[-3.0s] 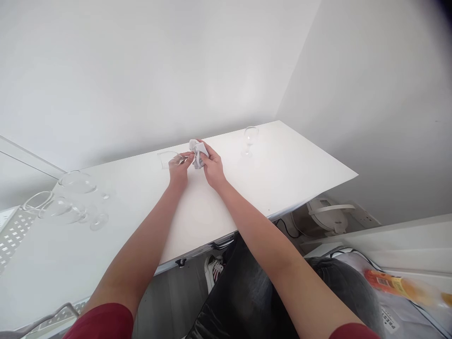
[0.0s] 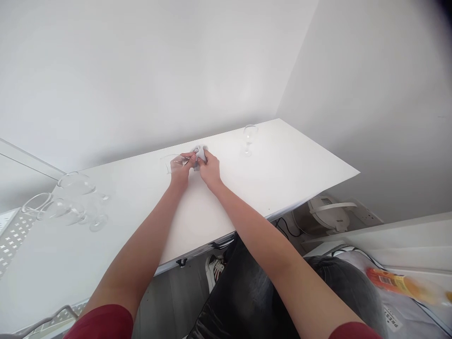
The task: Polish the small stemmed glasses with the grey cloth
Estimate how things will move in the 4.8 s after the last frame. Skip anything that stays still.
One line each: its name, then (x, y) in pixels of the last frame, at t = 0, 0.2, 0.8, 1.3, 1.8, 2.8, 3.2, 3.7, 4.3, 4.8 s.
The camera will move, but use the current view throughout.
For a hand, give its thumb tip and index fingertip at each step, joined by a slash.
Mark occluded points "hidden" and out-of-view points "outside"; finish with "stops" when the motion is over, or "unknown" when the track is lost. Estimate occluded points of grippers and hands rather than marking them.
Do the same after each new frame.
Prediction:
grey cloth: (200, 155) (199, 152) (199, 152) (201, 167) (196, 170) (198, 162) (204, 162) (190, 174) (191, 176) hidden
small stemmed glass: (176, 163) (175, 161) (179, 158) (182, 158) (178, 158) (178, 156) (172, 156) (174, 153) (190, 155) (233, 144)
left hand: (195, 156)/(194, 156) (194, 156)/(193, 157) (198, 157)/(197, 156) (191, 159)/(184, 151) (180, 152)/(181, 152) (170, 147)/(181, 151) (157, 148)/(171, 148) (177, 150)/(171, 141) (197, 158)/(187, 140) (188, 151)/(189, 166)
right hand: (197, 158)/(195, 153) (196, 157)/(194, 150) (199, 154)/(198, 154) (200, 155)/(200, 161) (194, 161)/(196, 166) (199, 147)/(198, 156) (204, 147)/(204, 157) (188, 176)/(183, 175) (195, 177)/(194, 179) (224, 169)/(228, 160)

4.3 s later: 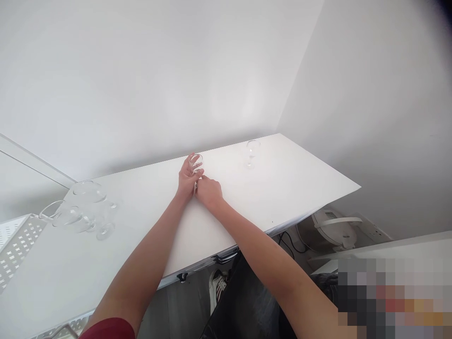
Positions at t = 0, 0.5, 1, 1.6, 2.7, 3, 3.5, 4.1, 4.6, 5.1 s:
grey cloth: (196, 186) hidden hidden hidden hidden (203, 187) (210, 178) (214, 181) (212, 182) (210, 175)
small stemmed glass: (197, 168) (237, 157) stops
small stemmed glass: (100, 224) (100, 224) (100, 224) (100, 224) (205, 160) (191, 166) (190, 168) (196, 171) (194, 171) (189, 168)
left hand: (204, 170)/(195, 154) (196, 164)/(195, 178) (204, 170)/(192, 182) (193, 164)/(187, 179) (203, 170)/(207, 166) (187, 162)/(198, 159) (184, 161)/(195, 164) (190, 162)/(201, 166) (189, 162)/(200, 165) (185, 162)/(193, 164)
right hand: (200, 188)/(199, 190) (228, 181)/(232, 172) (230, 179)/(235, 172) (216, 182)/(217, 176) unknown

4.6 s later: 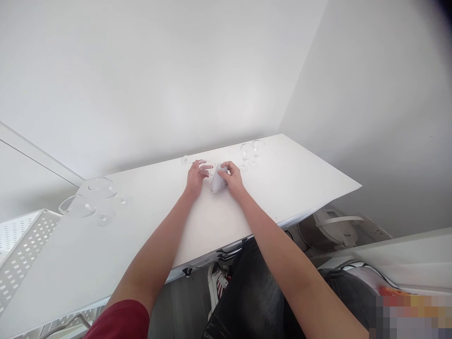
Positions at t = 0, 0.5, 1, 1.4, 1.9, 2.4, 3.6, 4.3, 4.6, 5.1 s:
grey cloth: (218, 179) (216, 173) (210, 174) (214, 174) stops
left hand: (196, 160)/(207, 163) (193, 159)/(200, 161) (198, 160)/(203, 162) (200, 160)/(209, 160) (206, 164)/(210, 161) (209, 165)/(211, 161) (207, 166)/(210, 159) (205, 165)/(206, 158) (208, 166)/(209, 159) (209, 167)/(209, 160)
right hand: (220, 170)/(223, 170) (224, 164)/(233, 173) (212, 177)/(216, 171) (216, 174)/(217, 155) (216, 177)/(219, 157) (218, 177)/(218, 161) (218, 173)/(219, 160) (212, 178)/(212, 164) (217, 173)/(218, 164) (216, 175)/(216, 164)

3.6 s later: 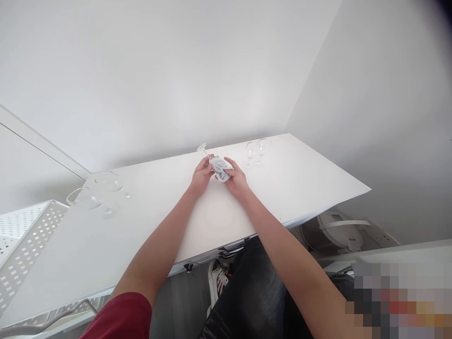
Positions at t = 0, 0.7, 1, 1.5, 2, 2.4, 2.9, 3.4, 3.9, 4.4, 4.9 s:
grey cloth: (221, 169) (216, 169) (220, 169) (219, 169) (216, 170) (217, 168) (224, 169) (225, 173) (220, 176) (217, 181) (217, 183)
small stemmed glass: (210, 159) (206, 161) (209, 160) (209, 162) (209, 161) (208, 161) (201, 158) (206, 165) (211, 164) (208, 168) (208, 169)
left hand: (213, 163)/(215, 156) (210, 162)/(211, 155) (213, 163)/(214, 156) (214, 164)/(214, 157) (213, 163)/(212, 154) (213, 162)/(214, 156) (204, 159)/(204, 152) (202, 159)/(212, 159) (216, 167)/(218, 162) (209, 162)/(215, 165) (209, 163)/(210, 168)
right hand: (223, 170)/(224, 158) (217, 175)/(217, 161) (222, 171)/(223, 161) (221, 172)/(221, 161) (218, 173)/(221, 159) (217, 175)/(222, 158) (234, 161)/(232, 165) (233, 164)/(238, 173) (221, 167)/(221, 164) (220, 168)/(214, 172) (216, 172)/(211, 176)

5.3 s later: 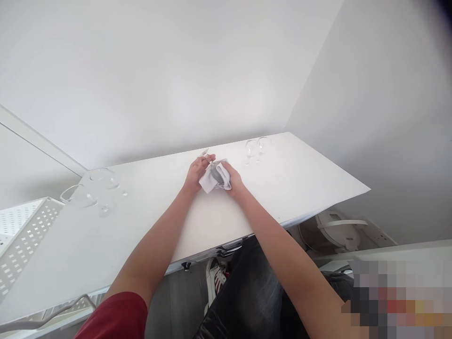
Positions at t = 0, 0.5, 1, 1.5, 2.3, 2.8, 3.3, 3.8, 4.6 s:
grey cloth: (215, 176) (216, 174) (231, 167) (227, 162) (231, 160) (230, 162) (221, 164) (220, 168) (211, 173)
small stemmed glass: (210, 163) (211, 165) (224, 169) (222, 163) (223, 169) (221, 163) (220, 161) (216, 162) (204, 162)
left hand: (202, 157)/(209, 158) (200, 156)/(205, 151) (220, 169)/(220, 174) (221, 170)/(219, 179) (225, 174)/(220, 185) (221, 169)/(221, 181) (221, 172)/(222, 179) (208, 158)/(218, 161) (202, 155)/(212, 158)
right hand: (218, 164)/(216, 169) (219, 166)/(219, 164) (244, 158)/(237, 159) (229, 159)/(229, 166) (225, 162)/(227, 159) (246, 153)/(221, 162) (223, 163)/(220, 169) (221, 161)/(218, 170) (207, 178)/(207, 175)

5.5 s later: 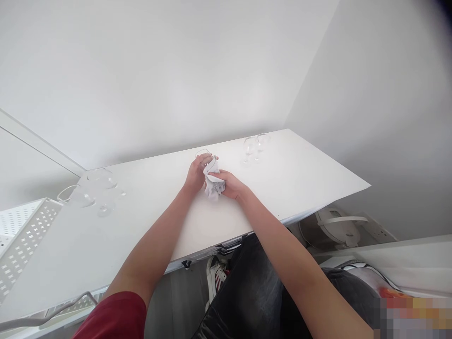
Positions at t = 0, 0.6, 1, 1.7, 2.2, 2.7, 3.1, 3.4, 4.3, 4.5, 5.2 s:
grey cloth: (213, 179) (215, 175) (214, 173) (217, 167) (222, 170) (222, 173) (221, 176) (214, 179) (249, 189) (267, 185) (267, 183)
small stemmed glass: (206, 162) (206, 160) (207, 160) (199, 159) (208, 161) (207, 160) (196, 159) (201, 160) (249, 161) (263, 158) (267, 155)
left hand: (199, 153)/(213, 157) (201, 155)/(214, 156) (202, 154)/(214, 156) (202, 162)/(195, 149) (213, 171)/(206, 154) (210, 169)/(204, 153) (196, 155)/(194, 149) (201, 156)/(199, 149) (198, 153)/(204, 156) (202, 154)/(206, 160) (203, 155)/(208, 161)
right hand: (208, 174)/(208, 178) (212, 167)/(210, 173) (210, 168)/(210, 173) (218, 164)/(218, 163) (222, 166)/(223, 168) (221, 167)/(223, 171) (222, 174)/(217, 167) (213, 180)/(208, 181) (249, 189)/(243, 180) (268, 184)/(262, 175) (269, 182)/(271, 168)

